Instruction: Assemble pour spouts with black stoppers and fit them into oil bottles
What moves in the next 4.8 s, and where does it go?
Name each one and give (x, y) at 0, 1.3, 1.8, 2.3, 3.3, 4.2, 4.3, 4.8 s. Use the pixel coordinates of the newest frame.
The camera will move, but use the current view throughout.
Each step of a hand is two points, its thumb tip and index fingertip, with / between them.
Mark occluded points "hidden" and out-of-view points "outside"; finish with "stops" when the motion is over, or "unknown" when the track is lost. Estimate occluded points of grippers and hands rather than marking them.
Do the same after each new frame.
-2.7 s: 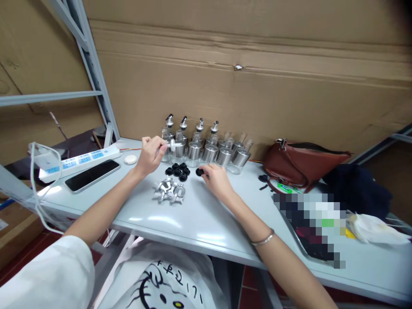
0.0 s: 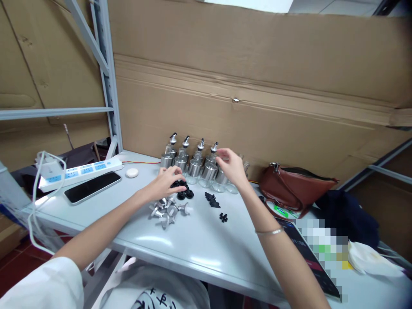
glass oil bottle with steel sleeve: (212, 160) (206, 203) (210, 235) (208, 240) (210, 247) (206, 241) (204, 241) (219, 182)
silver pour spout: (214, 148) (221, 171) (222, 205) (219, 205) (218, 201) (248, 214) (242, 229) (245, 169)
black spout lever: hidden (226, 165) (225, 196) (222, 198) (219, 195) (246, 201) hidden hidden
left hand: (186, 187)/(185, 184) (219, 181)/(219, 170) (220, 217)/(220, 198) (217, 210)/(225, 206) (212, 214)/(216, 212) (207, 210)/(218, 212) (203, 209)/(215, 208) (188, 220)/(187, 208)
right hand: (217, 158)/(215, 153) (226, 165)/(226, 160) (229, 204)/(232, 185) (223, 212)/(212, 194) (217, 196)/(205, 203) (249, 195)/(239, 206) (215, 229)/(219, 217) (230, 168)/(234, 171)

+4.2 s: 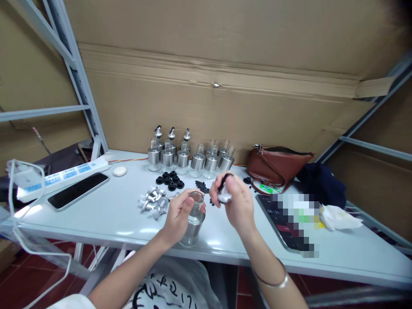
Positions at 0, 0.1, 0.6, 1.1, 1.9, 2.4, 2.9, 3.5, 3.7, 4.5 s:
glass oil bottle with steel sleeve: (192, 223) (190, 224) (202, 168) (201, 159) (199, 150) stops
silver pour spout: (224, 192) (221, 207) (224, 153) (204, 148) (193, 184) (184, 208) (183, 216) (188, 221) (190, 223) (191, 211)
black spout lever: (223, 181) hidden hidden hidden hidden hidden (190, 212) (189, 216) (196, 207) (212, 188)
left hand: (190, 195)/(202, 196) (186, 195)/(200, 192) (174, 208)/(173, 197) (181, 213)/(180, 200) (187, 208)/(178, 190) (192, 214)/(187, 199) (196, 222)/(190, 216) (196, 226)/(192, 227) (197, 225)/(193, 228) (197, 214)/(195, 211)
right hand: (224, 176)/(218, 187) (196, 211)/(202, 200) (210, 153)/(215, 156) (198, 150)/(200, 151) (182, 184)/(186, 186) (177, 221)/(178, 203) (181, 221)/(196, 210) (180, 226)/(189, 210) (192, 213)/(193, 213) (211, 181)/(209, 181)

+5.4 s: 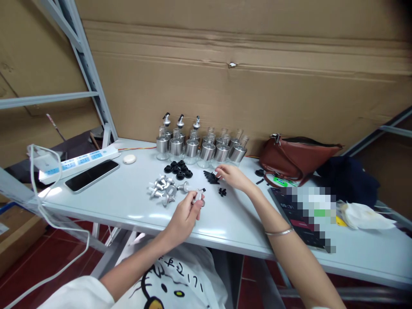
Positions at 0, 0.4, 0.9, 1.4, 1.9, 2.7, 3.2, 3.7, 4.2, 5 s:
silver pour spout: (198, 197) (196, 197) (195, 199) (195, 199) (196, 199) (198, 194) (204, 205) (197, 219) (183, 228) (164, 180)
black round stopper: hidden hidden hidden hidden hidden (204, 197) (212, 206) (206, 220) (193, 231) (182, 167)
small black spout cap: (204, 190) hidden hidden hidden (226, 192) hidden hidden hidden hidden hidden
left hand: (200, 198)/(203, 202) (198, 196)/(200, 203) (202, 200)/(195, 201) (204, 201)/(198, 202) (204, 202)/(199, 202) (201, 198)/(203, 189) (203, 207)/(199, 212) (194, 214)/(183, 223) (181, 225)/(168, 231) (159, 182)/(159, 182)
right hand: (219, 170)/(216, 174) (200, 184)/(202, 194) (227, 179)/(227, 187) (230, 193)/(233, 195) (230, 195)/(224, 185) (202, 202)/(201, 196) (208, 200)/(214, 213) (202, 221)/(207, 230) (191, 242)/(194, 230) (185, 168)/(181, 166)

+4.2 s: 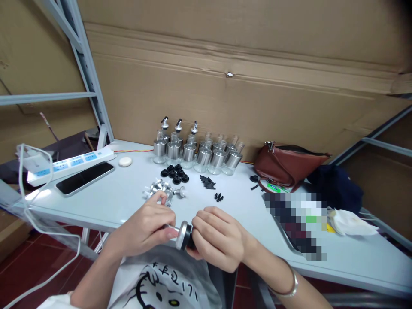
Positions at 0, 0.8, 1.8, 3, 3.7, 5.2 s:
silver pour spout: (180, 234) (161, 184) hidden hidden hidden hidden
black round stopper: (189, 238) (179, 171) hidden hidden hidden hidden
silver pour spout: hidden hidden hidden (188, 181) (179, 194) hidden
left hand: (178, 231)/(164, 238) (155, 187)/(156, 187) (171, 207)/(168, 203) (197, 233)/(197, 201) (169, 196)/(174, 195) (185, 210)/(194, 201)
right hand: (187, 249)/(190, 237) (182, 173)/(177, 170) (183, 190)/(181, 184) (192, 174)/(197, 183) (182, 185)/(193, 194) (223, 190)/(224, 191)

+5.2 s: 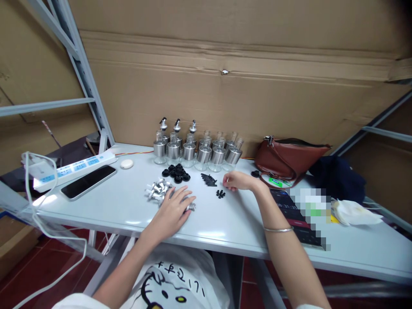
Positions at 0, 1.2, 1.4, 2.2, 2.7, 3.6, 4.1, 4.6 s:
glass oil bottle with steel sleeve: (192, 140) (192, 140) (192, 140) (201, 132) (195, 208) (194, 208) (194, 200) (195, 149)
silver pour spout with black lever: (193, 126) (193, 126) (193, 126) (224, 104) (195, 164) (211, 142) (206, 157) (219, 127)
left hand: (188, 208)/(196, 199) (190, 209)/(197, 202) (191, 210)/(197, 203) (185, 205)/(173, 184) (205, 230)/(199, 204) (186, 224)/(206, 210) (181, 208)/(195, 199) (178, 198)/(194, 192)
right hand: (225, 187)/(226, 187) (211, 160)/(207, 158) (197, 126)/(198, 125) (236, 77)/(225, 91) (182, 130)/(197, 157) (217, 117)/(218, 143) (192, 168)/(197, 166) (203, 126)/(206, 129)

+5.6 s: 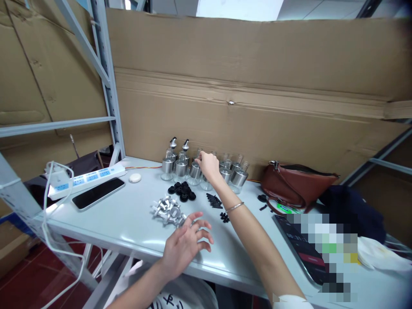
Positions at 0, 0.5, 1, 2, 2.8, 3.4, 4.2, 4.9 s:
silver pour spout with black lever: (211, 185) (202, 202) (192, 225) (198, 237) (199, 243) (197, 248) (203, 250) (204, 251)
left hand: (188, 224)/(202, 216) (196, 223)/(198, 212) (186, 215)/(197, 235) (198, 227)/(200, 236) (208, 253)/(205, 251) (215, 259)/(199, 259) (221, 263)/(203, 260) (219, 261)/(204, 257)
right hand: (197, 160)/(199, 159) (190, 195)/(188, 194) (198, 227)/(190, 211) (199, 226)/(196, 228) (199, 246)/(204, 224) (199, 251)/(206, 232) (204, 251)/(210, 235) (206, 247)/(208, 236)

